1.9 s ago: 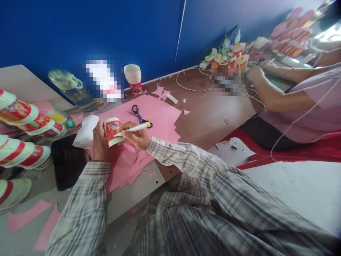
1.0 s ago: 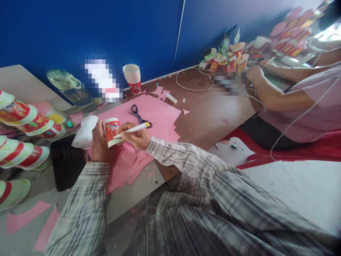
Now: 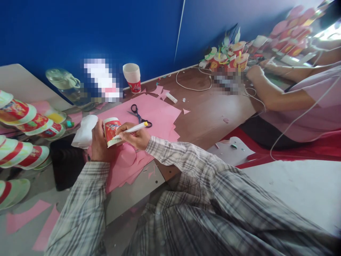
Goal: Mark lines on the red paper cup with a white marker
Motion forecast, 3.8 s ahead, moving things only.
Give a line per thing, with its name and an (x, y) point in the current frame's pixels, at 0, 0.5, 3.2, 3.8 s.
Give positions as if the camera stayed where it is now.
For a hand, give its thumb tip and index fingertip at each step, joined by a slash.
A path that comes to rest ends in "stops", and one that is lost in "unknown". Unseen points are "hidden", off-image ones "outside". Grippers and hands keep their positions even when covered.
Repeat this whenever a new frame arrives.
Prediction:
right hand: (121, 134)/(117, 134) (124, 131)/(121, 132) (126, 137)/(117, 122) (129, 137)/(118, 122)

